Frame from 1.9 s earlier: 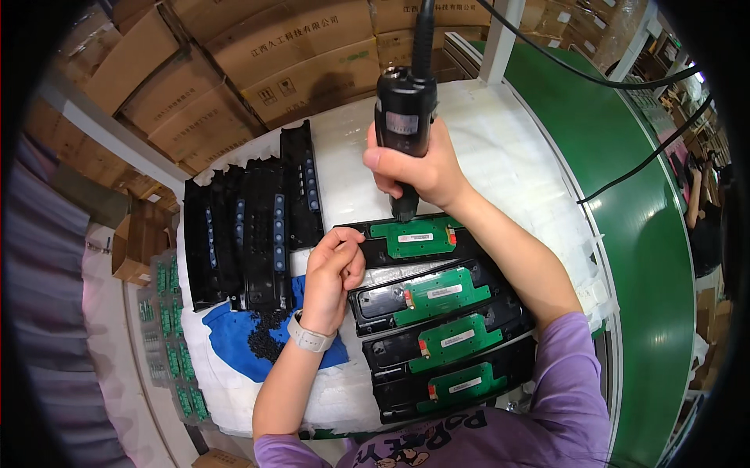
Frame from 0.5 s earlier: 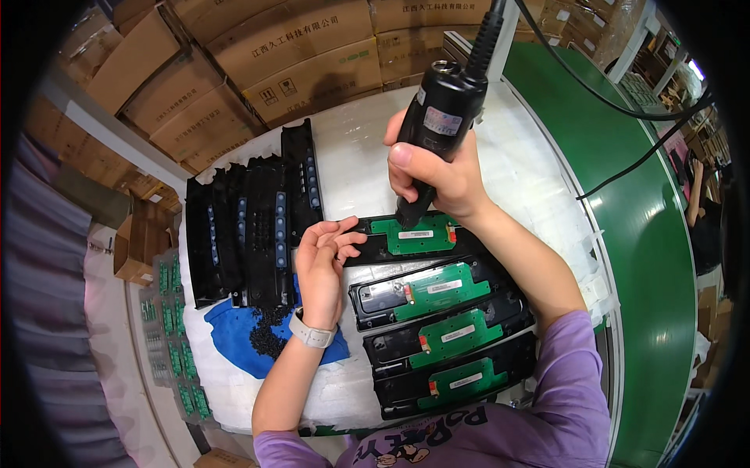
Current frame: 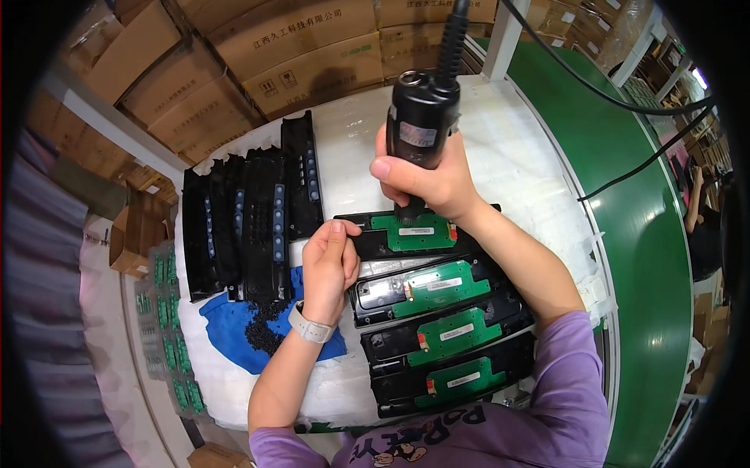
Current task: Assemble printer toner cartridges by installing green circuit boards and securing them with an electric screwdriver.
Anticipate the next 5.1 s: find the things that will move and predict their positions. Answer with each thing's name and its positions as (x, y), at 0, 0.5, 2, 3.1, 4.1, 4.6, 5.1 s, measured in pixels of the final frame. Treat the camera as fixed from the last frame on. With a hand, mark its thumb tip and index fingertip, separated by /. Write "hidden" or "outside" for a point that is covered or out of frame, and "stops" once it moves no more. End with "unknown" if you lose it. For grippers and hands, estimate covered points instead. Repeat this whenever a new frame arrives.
black electric screwdriver: (418, 138) (451, 134) (423, 156) (492, 141) (427, 129) (369, 134) (384, 135)
left hand: (341, 224)/(356, 229) (364, 230)/(370, 239) (333, 223)/(336, 213) (368, 235)/(372, 244) (322, 224)/(327, 221) (320, 217)/(327, 213) (317, 219)/(330, 219)
right hand: (375, 164)/(390, 166) (413, 147)/(401, 131) (374, 188)/(380, 177) (512, 108)/(459, 99) (397, 126)/(389, 119) (332, 149)/(346, 151) (344, 157)/(352, 153)

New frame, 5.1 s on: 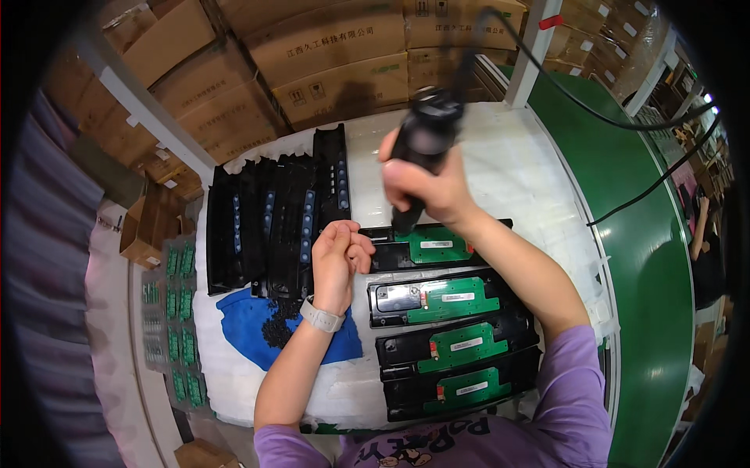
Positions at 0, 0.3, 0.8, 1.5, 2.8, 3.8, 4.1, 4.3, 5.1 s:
black electric screwdriver: (422, 152) (543, 173) (542, 190) (521, 189) (508, 182) (542, 234) (571, 219) (570, 217) (561, 217)
left hand: (345, 225)/(356, 226) (401, 245)/(404, 242) (415, 262)/(419, 261) (434, 301)/(430, 306) (379, 244)/(384, 231) (411, 264)/(433, 263) (423, 274)/(424, 279) (425, 280)/(423, 279) (426, 280)/(424, 282)
right hand: (387, 167)/(392, 165) (569, 143)/(542, 132) (562, 166)/(526, 151) (516, 160)/(489, 164) (474, 201)/(477, 195) (560, 238)/(512, 210) (595, 213)/(550, 189) (593, 204)/(547, 185) (579, 195)/(541, 179)

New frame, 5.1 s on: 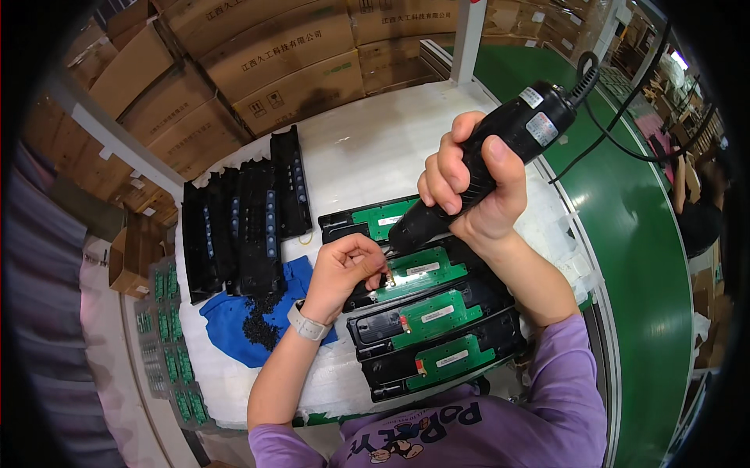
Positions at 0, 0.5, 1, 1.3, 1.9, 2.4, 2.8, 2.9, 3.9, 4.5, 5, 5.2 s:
black electric screwdriver: (486, 161) (488, 167) (476, 122) (475, 120) (448, 131) (477, 176) (499, 166) (499, 165) (455, 172) (394, 225) (437, 206) (462, 210)
left hand: (383, 256)/(382, 258) (377, 249)/(382, 253) (329, 230)/(331, 221) (331, 225)/(335, 221) (340, 228)/(351, 227) (351, 231)/(390, 228) (374, 247)/(387, 249) (375, 247)/(384, 250) (389, 262)/(388, 253) (383, 274)/(387, 254) (372, 284)/(379, 268) (283, 301)/(280, 302)
right hand: (498, 136)/(458, 131) (509, 139)/(464, 130) (451, 117)/(447, 115) (450, 116)/(447, 115) (415, 139)/(426, 142) (504, 177)/(449, 158) (528, 146)/(487, 128) (529, 142)/(488, 125) (426, 182)/(409, 171) (361, 272)/(364, 244) (403, 254)/(391, 219) (444, 253)/(423, 210)

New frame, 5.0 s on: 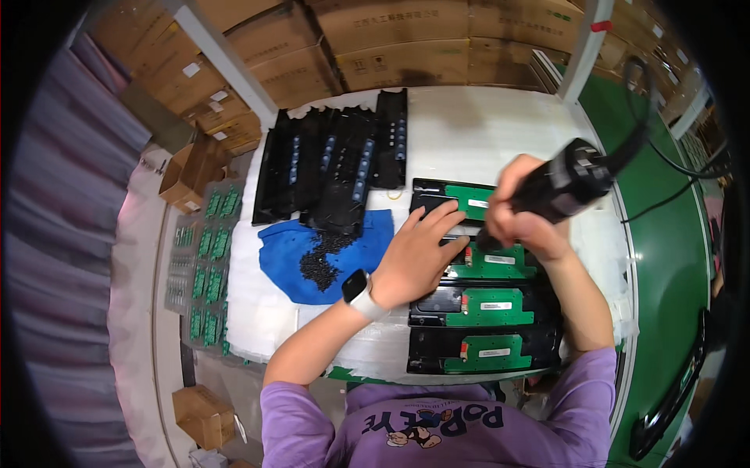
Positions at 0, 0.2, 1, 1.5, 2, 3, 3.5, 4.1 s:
black electric screwdriver: (547, 193) (573, 200) (567, 232) (620, 227) (611, 227) (568, 207) (532, 219) (597, 215)
left hand: (446, 255)/(458, 241) (354, 245)/(350, 245) (329, 229)/(342, 229) (455, 235)/(465, 244) (457, 254)/(471, 256) (451, 255)/(454, 251) (440, 241)/(446, 238) (454, 262)/(460, 253)
right hand: (508, 225)/(502, 192) (551, 231)/(537, 192) (553, 261)/(537, 207) (646, 242)/(606, 190) (641, 241)/(600, 195) (533, 223)/(524, 198) (479, 255)/(491, 233) (632, 214)/(587, 181)

